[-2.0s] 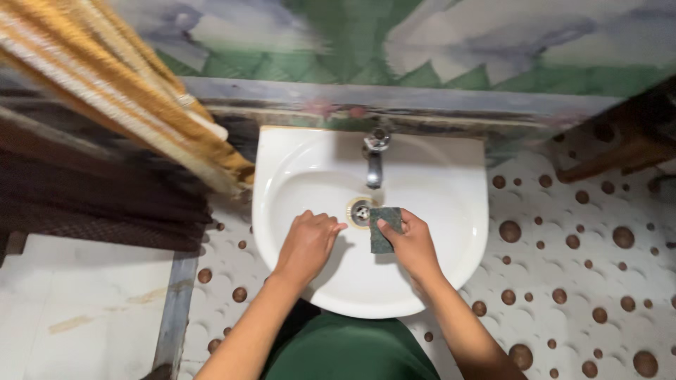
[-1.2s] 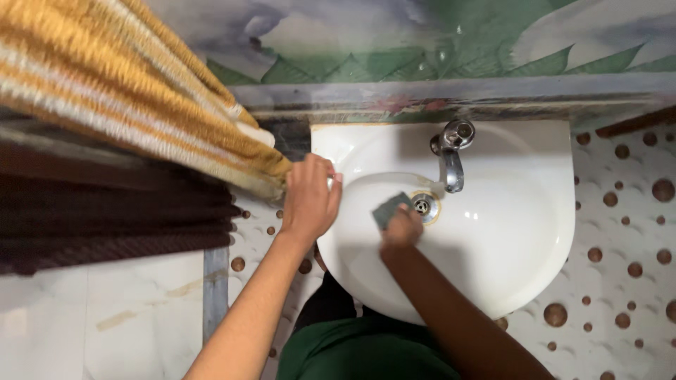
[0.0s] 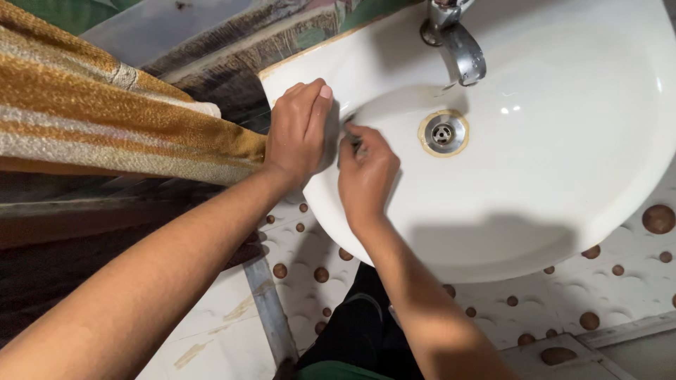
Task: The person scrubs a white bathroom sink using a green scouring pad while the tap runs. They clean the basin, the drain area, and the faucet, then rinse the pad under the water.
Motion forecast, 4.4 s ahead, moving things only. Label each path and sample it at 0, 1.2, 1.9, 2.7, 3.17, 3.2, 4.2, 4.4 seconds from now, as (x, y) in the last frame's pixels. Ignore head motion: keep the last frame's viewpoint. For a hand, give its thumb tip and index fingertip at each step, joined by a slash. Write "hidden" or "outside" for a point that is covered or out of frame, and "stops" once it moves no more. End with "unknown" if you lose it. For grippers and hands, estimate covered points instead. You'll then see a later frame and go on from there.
green scouring pad: (348, 142) (346, 164) (346, 180) (347, 151) (348, 175) (349, 186) (357, 149) (353, 190)
left hand: (331, 102)/(327, 96) (314, 93)/(316, 107) (319, 93)/(319, 109) (327, 104)/(326, 105) (322, 92)/(323, 109) stops
right hand: (349, 136)/(351, 126) (343, 165)/(338, 149) (347, 181)/(340, 165) (342, 160)/(341, 147) (346, 178)/(340, 164) (348, 186)/(341, 172) (351, 153)/(348, 140) (351, 191)/(345, 180)

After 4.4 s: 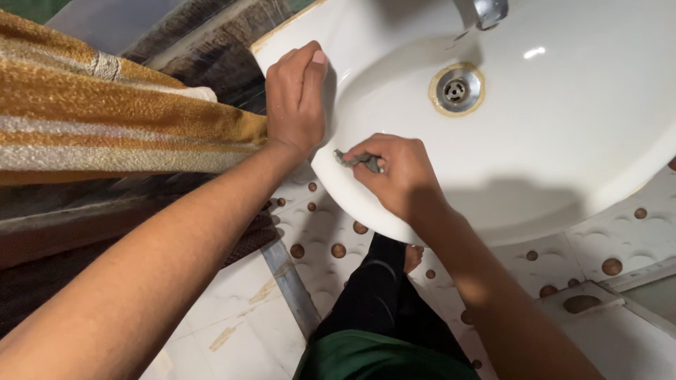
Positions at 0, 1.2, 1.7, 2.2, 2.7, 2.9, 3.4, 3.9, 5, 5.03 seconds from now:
green scouring pad: (358, 160) (365, 173) (350, 128) (355, 156) (348, 131) (351, 162) (342, 130) (350, 150) (346, 161) (347, 159)
left hand: (316, 53)/(317, 75) (315, 53)/(313, 75) (317, 57)/(315, 76) (310, 52)/(307, 76) stops
right hand: (355, 162)/(348, 150) (363, 173)/(351, 163) (348, 137)/(341, 130) (347, 154)/(346, 145) (349, 139)/(338, 133) (354, 159)/(344, 150) (343, 136)/(338, 132) (355, 146)/(345, 141) (351, 153)/(343, 145) (349, 147)/(342, 141)

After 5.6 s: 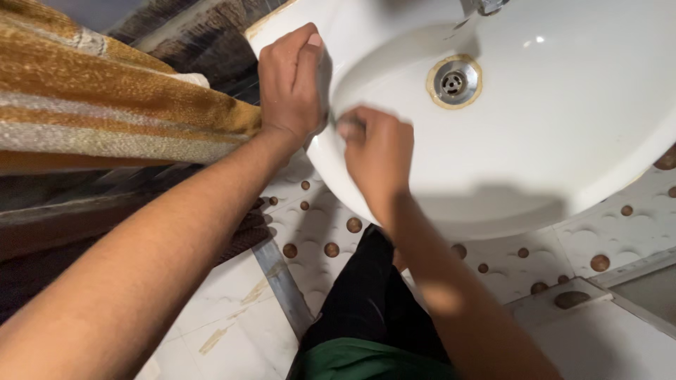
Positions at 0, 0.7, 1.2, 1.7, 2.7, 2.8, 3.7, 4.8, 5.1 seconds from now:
green scouring pad: (349, 123) (351, 90) (369, 78) (346, 86) (366, 65) (344, 84) (364, 78) (383, 70) (384, 69)
left hand: (311, 39)/(311, 62) (312, 42)/(309, 63) (307, 42)/(305, 71) (307, 36)/(297, 62) (300, 31)/(294, 59) (302, 30)/(293, 54) (304, 29)/(299, 48) (306, 35)/(305, 54) (307, 35)/(308, 53)
right hand: (349, 122)/(344, 115) (352, 84)/(353, 84) (359, 81)/(355, 73) (349, 86)/(344, 80) (361, 61)/(365, 57) (345, 86)/(346, 81) (370, 65)/(374, 64) (388, 54)/(389, 59) (387, 56)/(388, 58)

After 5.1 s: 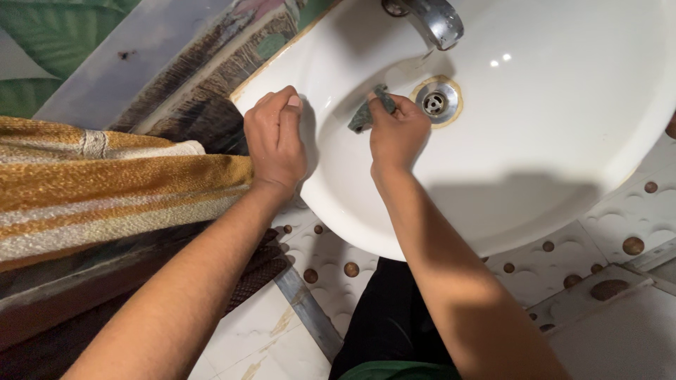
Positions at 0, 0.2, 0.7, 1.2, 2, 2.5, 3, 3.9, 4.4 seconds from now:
green scouring pad: (371, 109) (370, 111) (367, 112) (383, 113) (347, 119) (347, 121) (346, 120) (347, 123) (367, 161)
right hand: (371, 97)/(373, 97) (368, 98)/(372, 98) (367, 98)/(370, 100) (388, 108)/(394, 101) (346, 106)/(351, 102) (347, 107)/(352, 105) (348, 108)/(352, 107) (349, 109)/(352, 108) (357, 157)/(357, 152)

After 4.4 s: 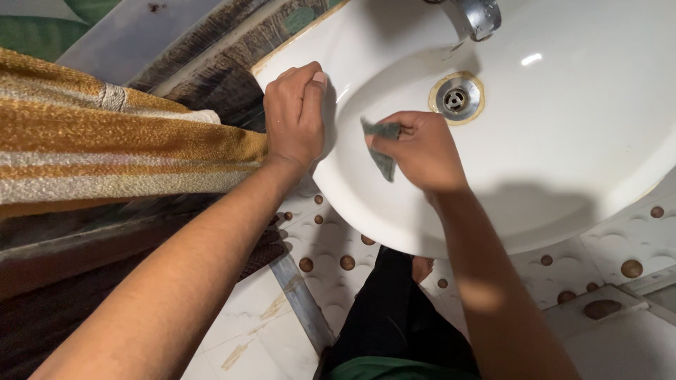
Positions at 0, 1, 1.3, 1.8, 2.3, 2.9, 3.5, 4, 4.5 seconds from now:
green scouring pad: (380, 145) (364, 132) (416, 115) (385, 128) (402, 110) (408, 134) (381, 111) (394, 113) (504, 106)
left hand: (319, 77)/(319, 82) (317, 79)/(317, 84) (314, 78)/(314, 88) (307, 75)/(309, 81) (310, 73)/(308, 86) (327, 70)/(299, 98) (321, 80)/(302, 101) (320, 84)/(307, 97) (327, 72)/(307, 96)
right hand: (371, 139)/(371, 135) (363, 126)/(364, 121) (427, 106)/(424, 97) (390, 97)/(384, 113) (379, 110)/(398, 106) (402, 132)/(413, 116) (376, 90)/(388, 77) (397, 97)/(398, 99) (522, 87)/(506, 92)

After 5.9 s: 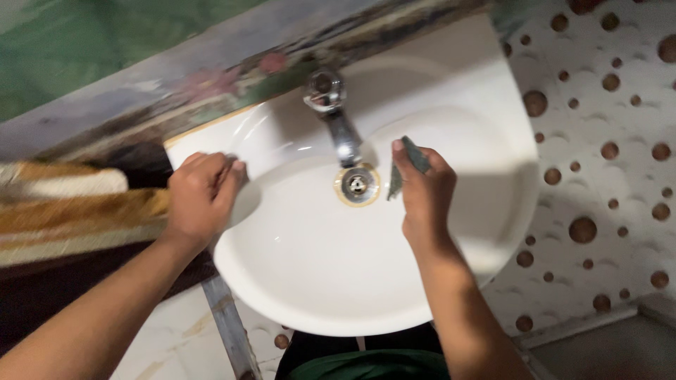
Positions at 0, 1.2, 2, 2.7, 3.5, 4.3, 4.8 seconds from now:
green scouring pad: (406, 165) (389, 207) (383, 211) (382, 213) (379, 216) (379, 215) (387, 214)
left hand: (241, 164)/(231, 176) (315, 132)/(300, 132) (321, 129)/(305, 131) (320, 128)/(307, 131) (311, 123)/(300, 129) (313, 122)/(302, 130) (275, 194)/(273, 184)
right hand: (396, 144)/(400, 152) (373, 191)/(382, 197) (365, 194)/(372, 201) (364, 196)/(371, 205) (360, 200)/(370, 212) (359, 199)/(368, 210) (370, 198)/(376, 204)

